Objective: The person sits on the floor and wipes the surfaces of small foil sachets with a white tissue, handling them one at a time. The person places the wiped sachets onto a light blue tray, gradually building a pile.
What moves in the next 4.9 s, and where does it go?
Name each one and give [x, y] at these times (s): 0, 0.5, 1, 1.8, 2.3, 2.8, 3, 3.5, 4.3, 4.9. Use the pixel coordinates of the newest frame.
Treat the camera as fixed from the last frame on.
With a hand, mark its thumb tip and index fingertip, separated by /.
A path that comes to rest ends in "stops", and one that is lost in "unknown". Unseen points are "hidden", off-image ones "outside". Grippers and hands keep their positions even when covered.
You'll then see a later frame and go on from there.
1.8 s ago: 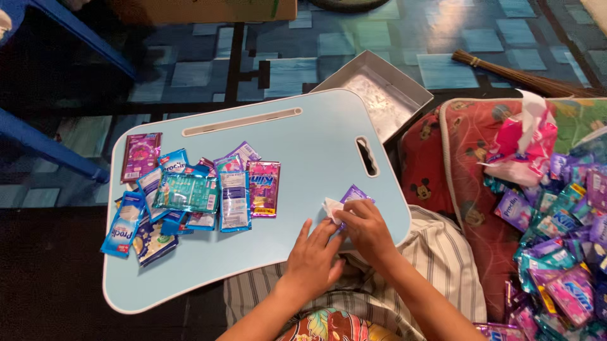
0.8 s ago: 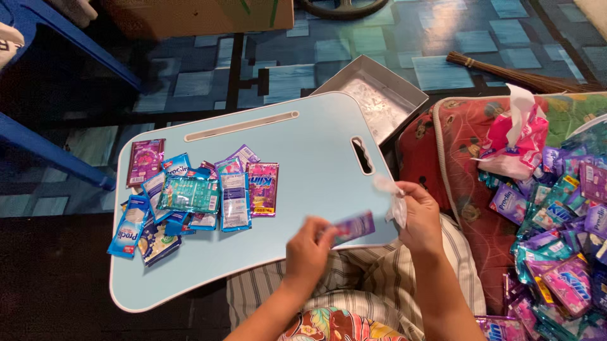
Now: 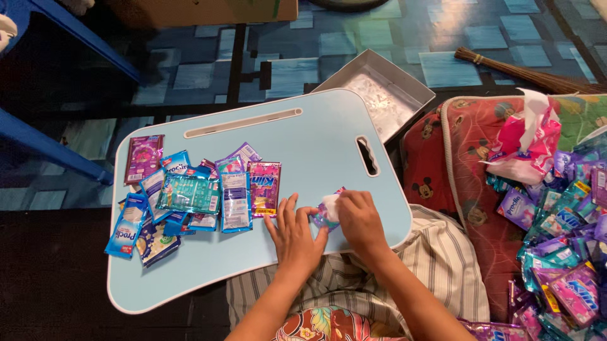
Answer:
white tissue: [331, 206] [341, 198] [343, 194] [438, 227] [519, 340] [435, 264] [404, 236] [327, 200] [355, 174] [350, 196]
purple Proclin sachet: [328, 212] [329, 211] [331, 212] [294, 231] [205, 147] [219, 144] stops
magenta So Klin sachet: [496, 332] [496, 332] [496, 332] [496, 332] [472, 316] [425, 270] [371, 231] [343, 196] [335, 204] [332, 205]
left hand: [326, 229]/[312, 213] [327, 231]/[328, 217] [333, 242]/[333, 221] [295, 224]/[296, 219] [262, 179]/[255, 165] [396, 258]/[396, 224] [360, 234]/[358, 216] [331, 236]/[327, 220] [329, 257]/[324, 226] [327, 259]/[326, 227]
right hand: [343, 209]/[340, 204] [346, 214]/[347, 200] [345, 203]/[344, 193] [445, 234]/[434, 229] [513, 312]/[505, 290] [454, 272]/[456, 265] [399, 217]/[398, 207] [333, 221]/[325, 204] [362, 188]/[355, 173] [358, 211]/[346, 198]

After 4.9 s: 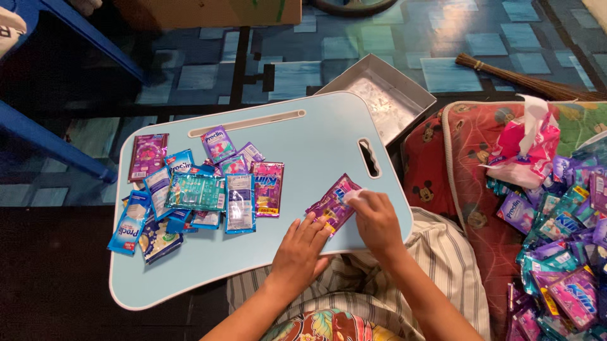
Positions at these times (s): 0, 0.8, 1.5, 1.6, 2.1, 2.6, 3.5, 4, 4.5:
white tissue: [353, 196] [389, 199] [330, 193] [335, 186] [347, 174] [353, 192] [477, 205] [421, 210] [365, 230]
magenta So Klin sachet: [334, 206] [335, 204] [331, 202] [331, 203] [332, 202] [334, 195] [286, 200] [221, 187] [218, 186]
purple Proclin sachet: [516, 211] [516, 211] [516, 211] [516, 211] [516, 211] [516, 211] [513, 198] [428, 195] [334, 212]
left hand: [328, 258]/[328, 226] [319, 218]/[303, 200] [328, 231]/[307, 200] [328, 230]/[307, 201] [329, 229]/[307, 200] [345, 235]/[338, 198] [268, 221]/[281, 198] [270, 212]/[256, 184] [328, 250]/[331, 229]
right hand: [360, 211]/[349, 198] [390, 204]/[386, 194] [338, 207]/[327, 195] [344, 203]/[333, 186] [353, 186]/[347, 174] [356, 209]/[351, 193] [482, 201]/[509, 193] [410, 209]/[420, 195] [363, 238]/[353, 224]

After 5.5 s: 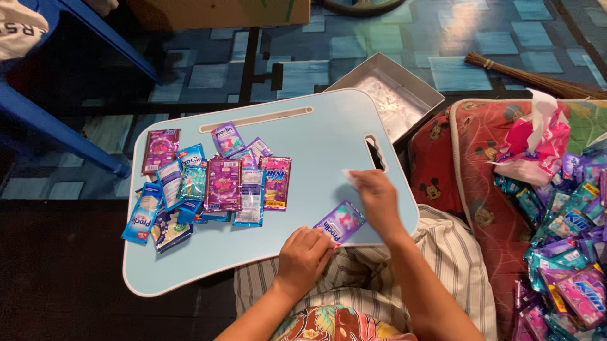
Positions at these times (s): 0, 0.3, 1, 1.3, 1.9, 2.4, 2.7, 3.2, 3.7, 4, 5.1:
white tissue: [349, 175] [376, 183] [330, 206] [340, 196] [482, 195] [461, 202] [359, 227] [363, 230] [348, 203] [354, 182] [339, 212]
purple Proclin sachet: [340, 224] [335, 215] [333, 216] [332, 218] [273, 192] [242, 186] stops
teal So Klin sachet: hidden hidden hidden hidden [509, 192] [477, 191] [367, 198] [353, 205] [350, 202] [344, 206] [348, 201]
pink plastic tissue pack: [533, 144] [533, 144] [533, 144] [533, 144] [533, 144] [522, 134] [517, 141] stops
left hand: [335, 248]/[329, 243] [322, 220]/[314, 211] [325, 230]/[314, 207] [324, 229]/[313, 207] [266, 203]/[254, 196] [251, 199]/[231, 181] [316, 213]/[314, 195] [330, 235]/[334, 215] [337, 255]/[344, 235] [337, 253]/[344, 230] [336, 248]/[339, 234]
right hand: [359, 183]/[351, 176] [379, 185]/[372, 174] [342, 217]/[333, 204] [348, 205]/[343, 193] [494, 192]/[512, 189] [456, 200]/[469, 190] [363, 233]/[364, 208] [374, 238]/[359, 225] [355, 221]/[347, 203] [362, 190]/[355, 180] [351, 226]/[340, 213]

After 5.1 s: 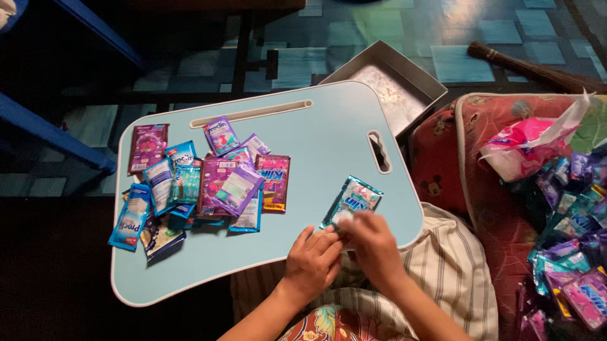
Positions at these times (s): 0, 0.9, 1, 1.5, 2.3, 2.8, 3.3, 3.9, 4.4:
white tissue: [342, 218] [395, 180] [396, 182] [336, 215] [363, 178] [350, 220] [370, 190] [507, 198] [523, 194]
teal So Klin sachet: [352, 206] [365, 222] [351, 216] [353, 205] [346, 212] [350, 206] [344, 208] [302, 210] [218, 174]
left hand: [338, 255]/[342, 241] [342, 245]/[338, 240] [333, 224]/[324, 219] [333, 250]/[331, 234] [336, 261]/[338, 232] [335, 264]/[342, 238] [334, 259]/[339, 237] [283, 207]/[278, 204] [244, 201]/[228, 184]
right hand: [354, 232]/[344, 219] [401, 190]/[398, 180] [402, 191]/[400, 180] [348, 232]/[337, 218] [374, 189]/[363, 175] [359, 235]/[350, 217] [374, 204]/[367, 191] [510, 192]/[542, 180] [520, 187]/[541, 178]

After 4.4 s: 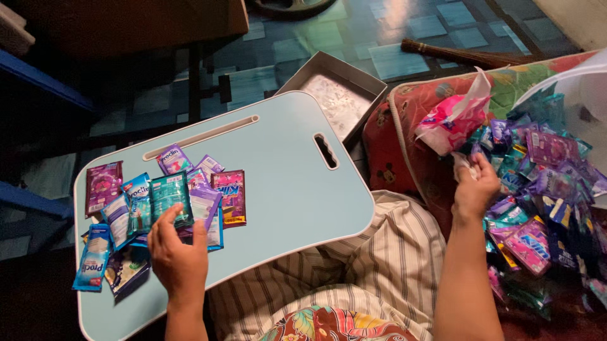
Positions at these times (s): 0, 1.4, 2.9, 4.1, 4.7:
white tissue: [463, 166] [295, 206] [345, 190] [294, 203] [300, 214]
purple Proclin sachet: hidden [296, 214] [306, 226] [293, 213] [295, 207]
left hand: [200, 222]/[179, 207] [301, 261]/[300, 241] [302, 249]/[294, 247] [304, 264]/[302, 236] [305, 259]/[301, 233]
right hand: [459, 160]/[474, 148] [306, 224]/[297, 203] [348, 188]/[340, 181] [306, 202]/[296, 192] [308, 225]/[298, 213]

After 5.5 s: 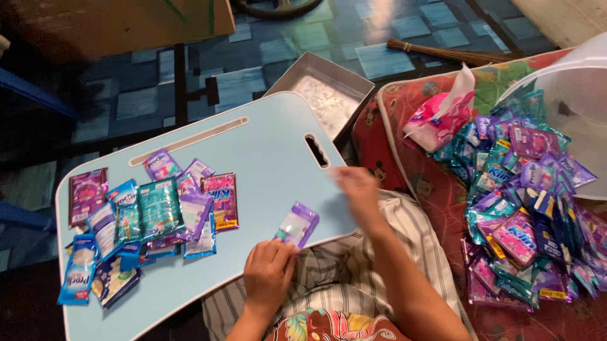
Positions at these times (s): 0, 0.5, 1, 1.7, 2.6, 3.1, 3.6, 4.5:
white tissue: [335, 172] [483, 160] [489, 162] [305, 194] [304, 185] [290, 219] [310, 187] [340, 185]
purple Proclin sachet: [297, 226] [172, 219] [174, 200] stops
teal So Klin sachet: hidden hidden [490, 176] [299, 218] [294, 217] [298, 208] [295, 216] [291, 226]
left hand: [295, 253]/[291, 248] [177, 210]/[172, 212] [198, 226]/[183, 210] [275, 246]/[272, 226] [283, 259]/[281, 230] [295, 270]/[292, 241] [292, 260]/[292, 241] [279, 246]/[276, 222]
right hand: [340, 179]/[335, 172] [488, 161]/[492, 143] [497, 160]/[505, 147] [309, 192]/[299, 182] [314, 187]/[306, 183] [301, 227]/[291, 213] [320, 192]/[315, 184] [340, 184]/[335, 174]

